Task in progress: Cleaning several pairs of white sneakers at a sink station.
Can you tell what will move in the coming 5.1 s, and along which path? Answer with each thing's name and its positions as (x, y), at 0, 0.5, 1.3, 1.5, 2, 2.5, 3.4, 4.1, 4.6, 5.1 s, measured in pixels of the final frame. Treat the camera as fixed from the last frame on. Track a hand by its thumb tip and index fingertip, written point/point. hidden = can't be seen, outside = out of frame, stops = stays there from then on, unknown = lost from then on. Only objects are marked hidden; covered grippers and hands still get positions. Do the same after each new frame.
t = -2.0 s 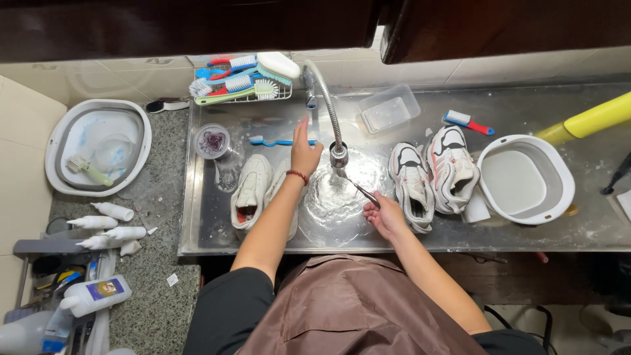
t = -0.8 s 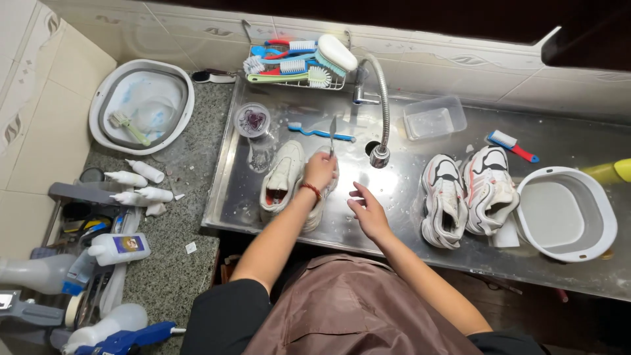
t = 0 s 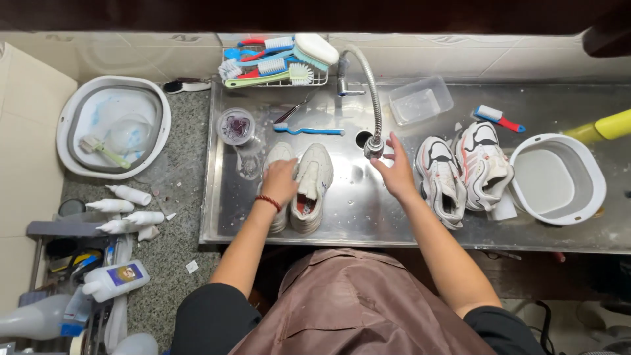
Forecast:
flexible metal faucet hose with spray head: (376, 104) (356, 106) stops
cream sneaker with blue logo: (311, 187) (325, 193) (346, 198) (345, 198) (334, 193) (342, 191) (360, 191) stops
white sneaker with black and pink trim: (441, 181) (441, 181) (441, 181) (441, 181) (441, 181) (441, 181) (444, 178) (447, 172) (475, 151) (505, 129)
white sneaker with black and pink trim: (483, 166) (483, 166) (483, 166) (483, 166) (483, 166) (483, 166) (483, 166) (499, 159) (513, 134) (478, 145)
red insole with white label: (306, 205) (324, 205) (348, 201) (349, 200) (343, 199) (343, 195) (362, 195) stops
left hand: (294, 178)/(296, 157) (318, 189)/(323, 178) (339, 189)/(321, 181) (335, 197)/(321, 181) (342, 204)/(325, 188) (340, 204)/(329, 189) (350, 199)/(342, 191) (464, 222)/(465, 200) (487, 209)/(489, 186) (359, 231)/(356, 223)
right hand: (372, 163)/(390, 137) (351, 180)/(356, 153) (358, 205)/(361, 184) (366, 196)/(369, 185) (347, 206)/(351, 200) (353, 209)/(357, 209) (456, 212)/(473, 206) (510, 201)/(521, 189) (518, 185)/(535, 171) (465, 181)/(478, 171)

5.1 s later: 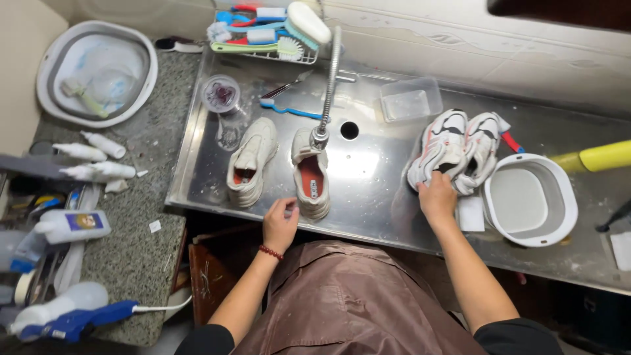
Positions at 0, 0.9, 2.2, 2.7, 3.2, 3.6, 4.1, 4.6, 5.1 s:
cream sneaker with blue logo: (311, 175) (281, 172) (272, 177) (270, 171) (270, 169) (278, 173) (274, 177) (265, 165) (259, 180)
cream sneaker: (251, 161) (238, 161) (170, 159) stops
white sneaker with black and pink trim: (440, 151) (383, 139) stops
red insole with white label: (311, 178) (282, 181) (275, 183) hidden hidden hidden hidden (260, 182) (258, 178)
red insole with white label: (243, 177) (231, 175) (164, 169) stops
left hand: (298, 207)/(296, 199) (215, 171)/(213, 158) (265, 182)/(257, 165) (267, 184)/(257, 167) (264, 180)/(258, 164) (263, 180)/(264, 163) (258, 170)/(259, 158) (259, 196)/(246, 176) (254, 205)/(243, 179)
right hand: (418, 183)/(432, 175) (292, 171)/(285, 158) (268, 189)/(275, 181) (265, 185)/(276, 185) (266, 183)/(273, 180) (277, 192)/(280, 187) (271, 191)/(274, 184) (263, 180)/(273, 175) (258, 167)/(267, 169)

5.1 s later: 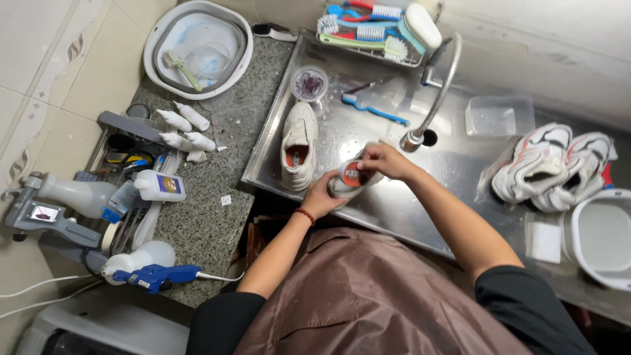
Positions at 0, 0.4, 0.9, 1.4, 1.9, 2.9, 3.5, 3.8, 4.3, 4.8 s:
cream sneaker with blue logo: (353, 176) (354, 160) (347, 158) (349, 165) (361, 159) stops
cream sneaker: (299, 145) (299, 145) (299, 145) (294, 146) (310, 141) (298, 158) (298, 171) (300, 152) (307, 144) (306, 147)
red insole with white label: (355, 174) (412, 149) (447, 152) stops
red insole with white label: (297, 155) (297, 155) (297, 155) (292, 154) (315, 152) hidden hidden (313, 155) (320, 153) (313, 159)
left hand: (344, 200)/(337, 172) (343, 195)/(333, 170) (350, 195)/(332, 170) (286, 141)/(287, 131) (301, 131)/(296, 131) (316, 167)/(313, 164) (312, 173)/(310, 165) (308, 167)/(295, 156) (313, 168)/(305, 151) (299, 164)/(296, 152)
right hand: (359, 162)/(367, 166) (432, 150)/(432, 153) (448, 181)/(439, 183) (356, 184)/(373, 169) (332, 174)/(329, 165) (316, 178)/(317, 177) (318, 178)/(319, 175) (321, 162)/(327, 161) (318, 168)/(328, 162) (317, 156)/(320, 158)

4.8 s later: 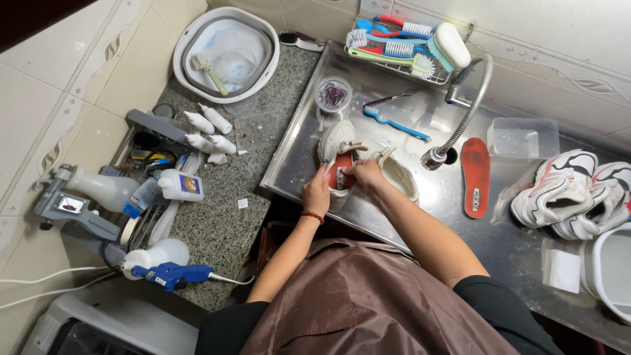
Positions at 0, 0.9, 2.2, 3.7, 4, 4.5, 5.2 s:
flexible metal faucet hose with spray head: (472, 111) (472, 111) (472, 111) (472, 111) (472, 111) (472, 111) (471, 99)
cream sneaker with blue logo: (394, 176) (394, 176) (394, 176) (395, 178) (390, 180) (402, 191) (402, 190)
cream sneaker: (337, 161) (335, 162) (337, 165) (319, 154) stops
red insole with white label: (341, 172) (335, 161) (499, 167) (512, 181) stops
left hand: (327, 176)/(325, 164) (326, 177)/(322, 164) (329, 170)/(325, 158) (389, 166)/(383, 151) (390, 160)/(383, 160) (402, 159)/(396, 163) (402, 157)/(401, 152)
right hand: (343, 169)/(345, 170) (343, 161)/(341, 164) (459, 203)/(493, 186) (397, 198)/(406, 190) (386, 196)/(403, 181) (414, 196)/(422, 181) (421, 142)/(431, 117)

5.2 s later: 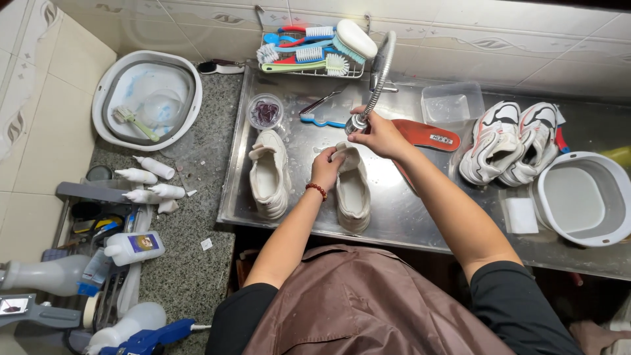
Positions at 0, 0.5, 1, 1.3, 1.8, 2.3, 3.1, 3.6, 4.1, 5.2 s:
flexible metal faucet hose with spray head: (379, 87) (378, 87) (378, 87) (379, 97) stops
chrome faucet lever: (389, 89) (388, 86) (374, 87) (374, 87) hidden hidden hidden hidden hidden hidden
cream sneaker with blue logo: (351, 187) (348, 185) (351, 191) (349, 192) (350, 197) (350, 198) (350, 196) (347, 195) (354, 173) (351, 166)
left hand: (344, 155)/(342, 150) (345, 157)/(345, 146) (344, 157)/(342, 150) (346, 154)/(344, 153) (352, 162)/(349, 156) (351, 166)/(349, 156) (349, 157)/(349, 154) (335, 161)/(330, 148) (345, 171)/(329, 148) (330, 175)/(322, 148)
right hand: (350, 139)/(352, 113) (394, 91)/(395, 90) (369, 121)/(361, 97) (357, 150)/(356, 133) (349, 149)/(350, 130) (352, 147)/(351, 127) (357, 202)/(363, 182) (362, 194)/(357, 190) (371, 179)/(366, 165) (381, 180)/(391, 171)

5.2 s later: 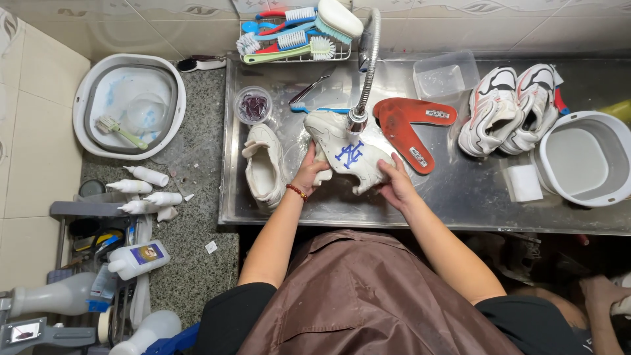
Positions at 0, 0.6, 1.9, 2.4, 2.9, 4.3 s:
cream sneaker with blue logo: (350, 151) (371, 154) (363, 163) (346, 161) (328, 165) (352, 169)
left hand: (329, 163)/(319, 135) (347, 156)/(341, 148) (322, 128)/(332, 122) (297, 136)/(303, 133) (284, 138)/(288, 135) (333, 158)/(334, 138)
right hand: (382, 162)/(392, 152) (391, 177)/(409, 159) (383, 201)/(408, 158) (374, 192)/(394, 150) (350, 135)/(358, 109) (349, 136)/(350, 106)

